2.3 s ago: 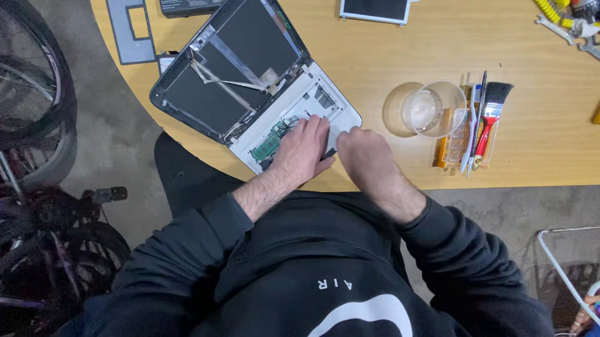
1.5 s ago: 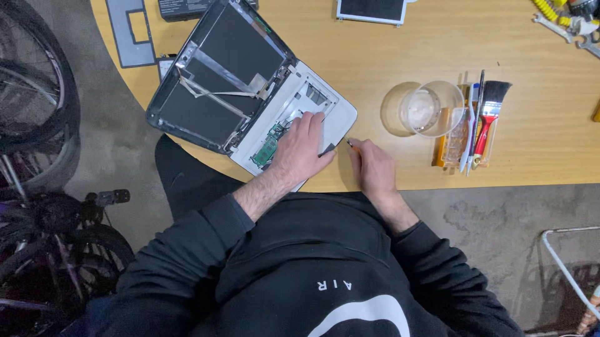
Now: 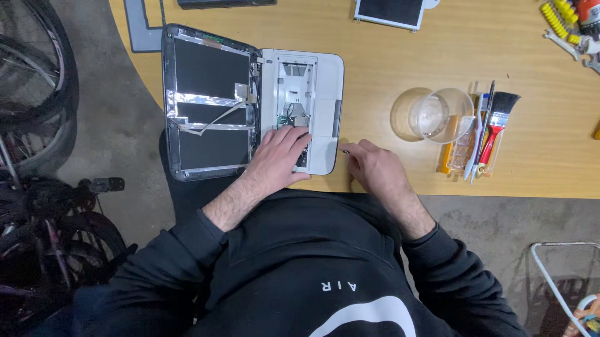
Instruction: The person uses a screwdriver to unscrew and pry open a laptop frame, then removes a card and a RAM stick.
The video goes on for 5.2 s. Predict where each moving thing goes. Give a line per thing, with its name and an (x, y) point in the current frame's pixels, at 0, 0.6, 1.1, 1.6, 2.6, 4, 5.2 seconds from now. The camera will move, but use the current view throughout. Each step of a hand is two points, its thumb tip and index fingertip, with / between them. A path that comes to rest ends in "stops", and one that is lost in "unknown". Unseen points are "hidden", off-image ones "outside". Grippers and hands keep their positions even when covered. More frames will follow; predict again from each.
partly disassembled white and black laptop: (256, 110) (256, 109) (255, 108) (254, 107) (244, 119) (241, 120) (260, 98)
left hand: (306, 177)/(310, 136) (307, 178)/(308, 137) (306, 178)/(309, 137) (309, 177)/(308, 136) (317, 165)/(308, 129) (304, 167)/(296, 132) (256, 174)/(269, 149)
right hand: (352, 160)/(346, 153) (342, 154)/(336, 162) (346, 157)/(338, 149) (341, 154)/(338, 162) (348, 163)/(344, 155) (340, 168)/(340, 164) (341, 134)/(357, 138)

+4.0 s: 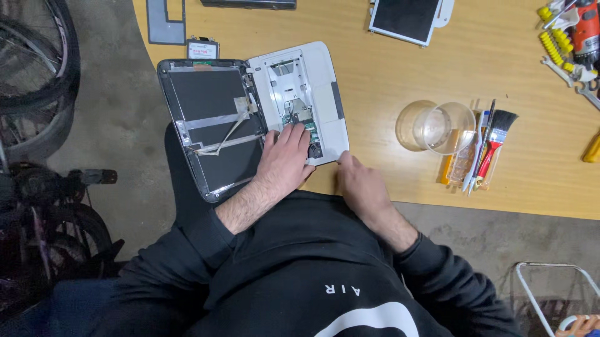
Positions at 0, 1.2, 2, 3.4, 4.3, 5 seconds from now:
partly disassembled white and black laptop: (253, 118) (275, 98) (312, 96) (310, 97) stops
orange-handled screwdriver: hidden hidden hidden hidden (233, 113) (215, 127)
left hand: (311, 168)/(307, 133) (265, 172)/(280, 147) (287, 174)/(280, 138) (292, 178)/(304, 150) (287, 166)/(296, 158) (289, 162)/(297, 156)
right hand: (345, 172)/(345, 168) (350, 139)/(365, 143) (338, 186)/(349, 165) (333, 151)/(350, 157) (226, 121)/(230, 112) (206, 139)/(218, 131)

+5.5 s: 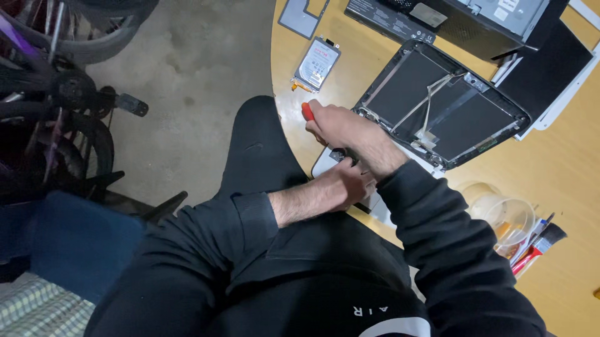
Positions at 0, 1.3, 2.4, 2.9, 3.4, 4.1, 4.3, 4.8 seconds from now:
orange-handled screwdriver: (310, 117) (327, 122) (331, 121) (324, 103) (343, 110) (380, 211) (379, 203) (375, 199)
left hand: (357, 190)/(371, 187) (347, 186)/(366, 184) (348, 193)/(366, 189) (348, 196)/(370, 187) (352, 198)/(373, 191) (351, 206)/(377, 189) (352, 206)/(373, 189) (333, 188)/(351, 171)
right hand: (303, 127)/(314, 122) (321, 130)/(330, 124) (326, 131)/(332, 126) (319, 114)/(325, 112) (333, 120)/(337, 120) (367, 228)/(384, 208) (371, 221)/(382, 203) (374, 219)/(381, 200)

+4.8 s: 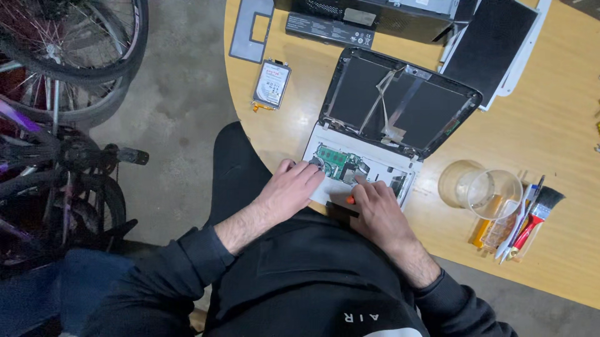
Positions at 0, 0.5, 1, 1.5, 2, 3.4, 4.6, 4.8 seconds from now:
orange-handled screwdriver: (352, 199) (351, 198) (352, 201) (374, 178) (366, 168) (356, 168) (342, 163) (342, 162)
green RAM stick: (331, 155) (331, 155) (331, 155) (331, 155) (331, 155) (331, 156) (268, 103) (265, 82)
left hand: (308, 196)/(319, 177) (305, 194)/(320, 171) (306, 196)/(316, 172) (322, 175)/(319, 156) (315, 163)/(314, 150) (318, 157)/(316, 154) (262, 95)/(264, 92) (256, 76)/(255, 73)
right hand: (355, 219)/(357, 199) (357, 221)/(356, 195) (356, 218)/(356, 194) (378, 170)/(366, 176) (365, 167)/(363, 162) (344, 170)/(345, 165) (328, 163)/(329, 168) (329, 163)/(329, 165)

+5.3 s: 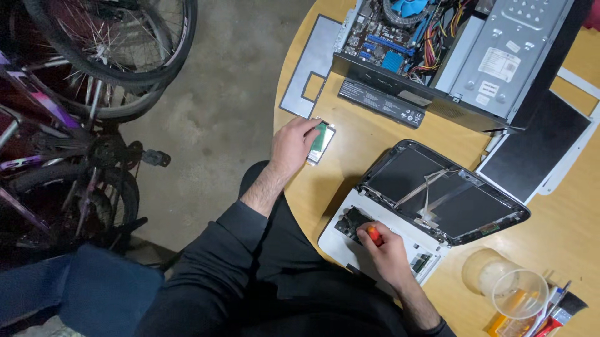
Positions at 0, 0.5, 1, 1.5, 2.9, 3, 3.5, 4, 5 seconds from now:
left hand: (318, 131)/(320, 118) (317, 161)/(312, 146) (304, 152)/(304, 139) (313, 148)/(306, 138) (306, 158)/(306, 146) (308, 158)/(306, 146) (307, 155)/(308, 144) (311, 162)/(314, 152) (321, 176)/(320, 159)

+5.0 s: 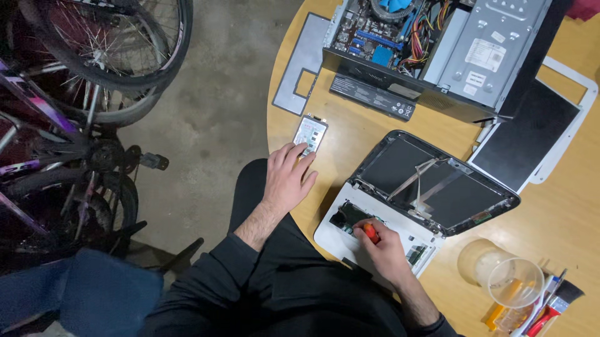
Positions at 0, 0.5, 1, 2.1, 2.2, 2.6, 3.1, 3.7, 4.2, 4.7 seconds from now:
orange-handled screwdriver: (368, 230) (409, 259) (439, 265) (367, 256) (366, 256) (366, 252) (370, 248) (362, 246) (364, 247) (370, 238)
left hand: (315, 171)/(313, 154) (337, 211)/(333, 190) (326, 252)/(318, 220) (332, 262)/(316, 235) (329, 254)/(316, 233) (324, 239)/(317, 230) (323, 231)/(316, 227) (313, 234)/(316, 224) (322, 237)/(320, 232) (326, 228)/(323, 231)
right hand: (357, 232)/(355, 230) (399, 259)/(388, 261) (437, 261)/(418, 275) (365, 281)/(374, 255) (366, 282)/(373, 255) (366, 278)/(372, 252) (367, 279)/(375, 255) (352, 272)/(371, 247) (357, 273)/(373, 248) (368, 251)/(376, 245)

